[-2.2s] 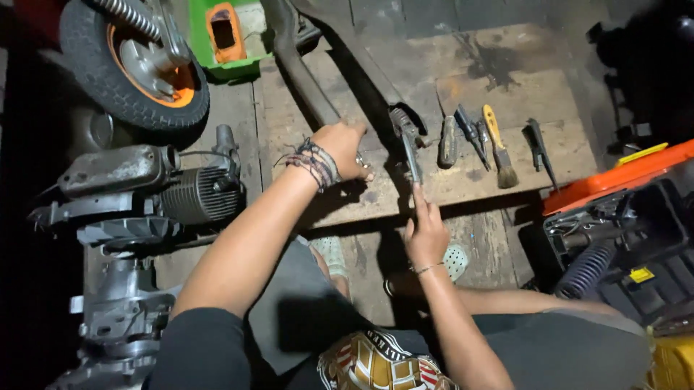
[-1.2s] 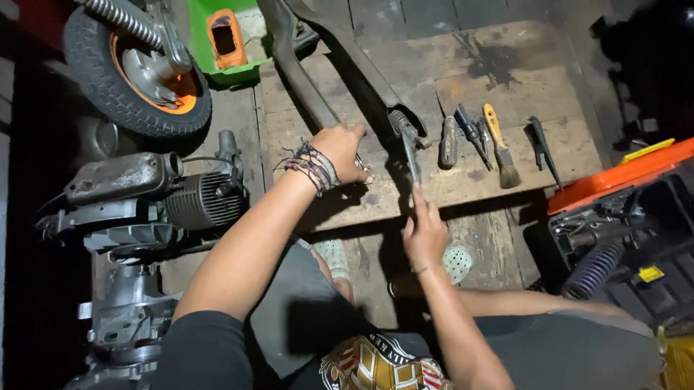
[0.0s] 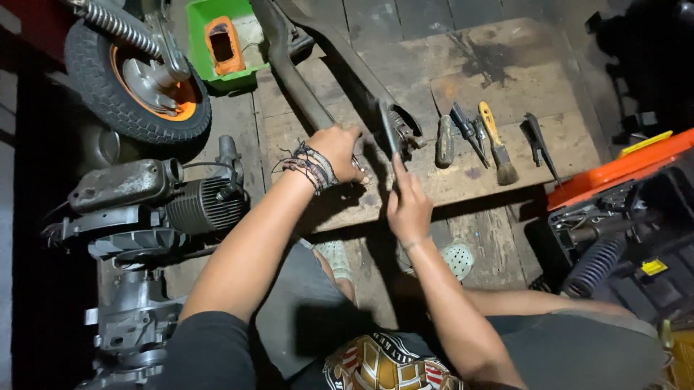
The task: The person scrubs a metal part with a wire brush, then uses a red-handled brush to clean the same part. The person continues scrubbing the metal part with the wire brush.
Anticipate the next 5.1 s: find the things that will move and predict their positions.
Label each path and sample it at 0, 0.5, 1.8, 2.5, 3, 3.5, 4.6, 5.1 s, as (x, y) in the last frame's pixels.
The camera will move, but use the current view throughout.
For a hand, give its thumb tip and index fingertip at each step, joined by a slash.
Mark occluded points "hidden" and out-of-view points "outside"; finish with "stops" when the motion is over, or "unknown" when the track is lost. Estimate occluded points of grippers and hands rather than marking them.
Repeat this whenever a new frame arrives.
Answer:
wire brush with red handle: (395, 149) (398, 150) (412, 183) (403, 168) (386, 182) (390, 163) (385, 157) (376, 161)
left hand: (364, 179)/(357, 138) (365, 179)/(354, 141) (366, 179)/(352, 141) (325, 145)/(307, 123) (349, 160)/(336, 143) (354, 177)/(344, 153) (355, 179)/(349, 162) (352, 177)/(343, 167)
right hand: (396, 190)/(393, 158) (399, 193)/(398, 159) (416, 224)/(411, 192) (405, 194)/(409, 167) (389, 210)/(393, 177) (395, 192)/(398, 156) (388, 190)/(392, 155) (378, 187)/(382, 158)

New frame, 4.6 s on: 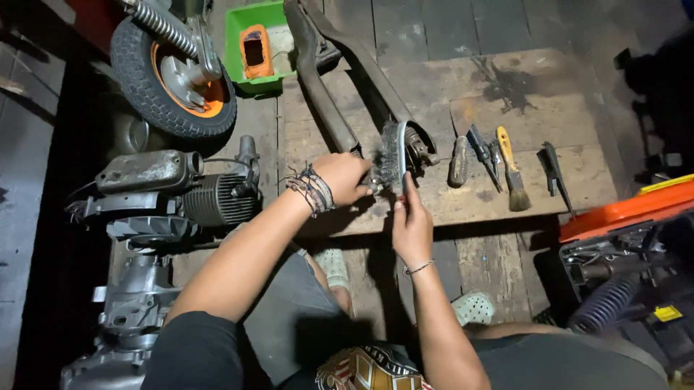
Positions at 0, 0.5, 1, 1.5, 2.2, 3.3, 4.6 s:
wire brush with red handle: (399, 173) (390, 176) (391, 165) (392, 171) (403, 169) (472, 183) (479, 194)
left hand: (368, 192)/(363, 175) (366, 189)/(357, 179) (365, 188)/(361, 176) (365, 189)/(359, 179) (365, 189)/(358, 178) (419, 229)/(415, 224) (430, 219)/(420, 227)
right hand: (399, 206)/(407, 172) (389, 202)/(396, 174) (393, 203)/(399, 171) (393, 204)/(400, 173) (399, 204)/(414, 177) (471, 190)/(463, 195) (484, 194)/(477, 191)

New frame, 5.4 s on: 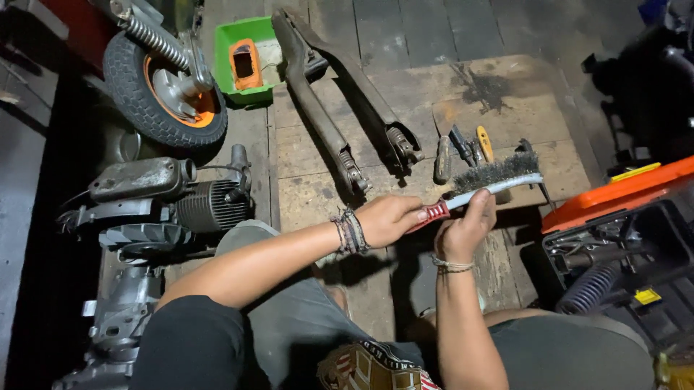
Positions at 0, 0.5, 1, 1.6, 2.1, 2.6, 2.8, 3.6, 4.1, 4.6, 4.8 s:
wire brush with red handle: (473, 194) (455, 180) (394, 187) (375, 173) (389, 178) (378, 174) (396, 178) (381, 176) (383, 173) (384, 174) (376, 179)
left hand: (425, 215)/(416, 222) (415, 213)/(408, 213) (341, 181)/(326, 155) (334, 190)/(332, 159) (339, 194)/(334, 159) (341, 194)/(334, 160) (339, 196)/(333, 158) (358, 190)/(332, 160) stops
right hand: (483, 195)/(467, 192) (435, 194)/(434, 190) (401, 200)/(400, 195) (382, 182)/(380, 174) (394, 189)/(391, 182) (384, 186)/(382, 176) (400, 193)/(402, 186) (384, 189)/(385, 179) (389, 186)/(387, 177) (389, 188)/(389, 178) (381, 190)/(384, 180)

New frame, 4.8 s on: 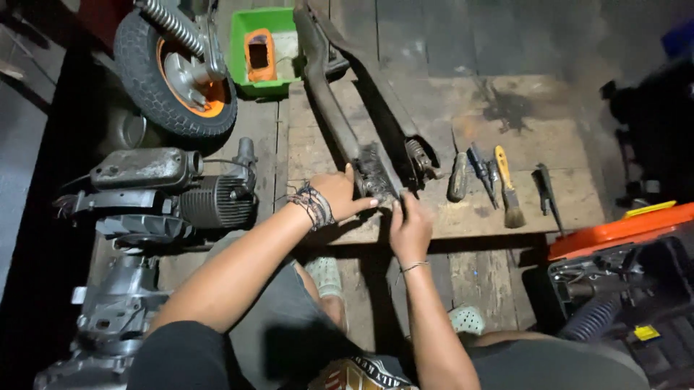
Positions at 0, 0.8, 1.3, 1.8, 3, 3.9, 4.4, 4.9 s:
wire brush with red handle: (391, 191) (390, 184) (394, 184) (400, 185) (423, 174) (414, 178) (427, 165) (428, 164)
left hand: (380, 203)/(349, 166) (379, 201)/(347, 167) (379, 202)/(348, 169) (380, 200)/(349, 165) (386, 196)/(387, 146) (384, 203)/(377, 159) stops
right hand: (396, 203)/(399, 193) (396, 196)/(396, 189) (398, 198)/(395, 190) (402, 200)/(400, 192) (416, 217)/(424, 179) (411, 210)/(415, 181) (420, 201)/(426, 174) (425, 197)/(431, 170)

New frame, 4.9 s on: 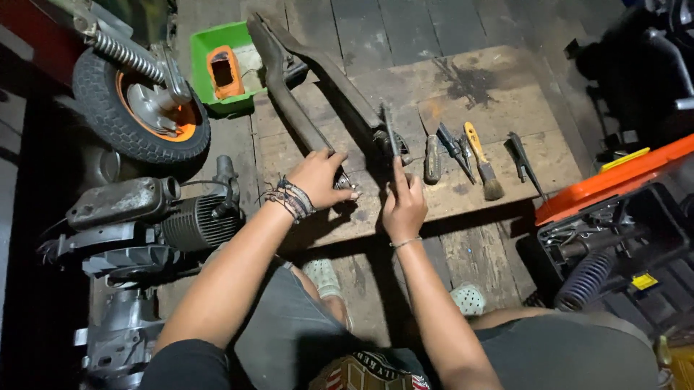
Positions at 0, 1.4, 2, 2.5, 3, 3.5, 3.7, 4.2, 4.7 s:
wire brush with red handle: (395, 152) (385, 174) (388, 172) (387, 168) (388, 158) (386, 154) (383, 148) (381, 160) (385, 171)
right hand: (399, 185)/(397, 158) (388, 205)/(387, 180) (382, 204)/(388, 177) (379, 201)/(387, 172) (376, 187)/(387, 158) (379, 182)/(387, 154) (378, 181)/(384, 151) (379, 190)/(381, 164) (392, 188)/(395, 170)

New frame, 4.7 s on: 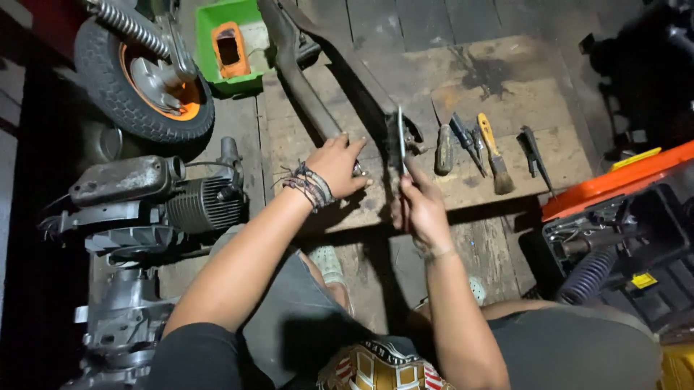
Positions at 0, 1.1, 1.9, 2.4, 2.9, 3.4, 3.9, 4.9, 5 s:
wire brush with red handle: (400, 160) (400, 160) (398, 161) (401, 161) (405, 168) (410, 177) (413, 174) (400, 157) (402, 162)
right hand: (407, 179)/(410, 160) (402, 172)/(409, 152) (400, 173)/(407, 153) (406, 174)/(410, 154) (410, 180)/(413, 163) (415, 191)/(421, 172) (419, 189)/(426, 170) (402, 169)/(407, 152) (405, 173)/(412, 155)

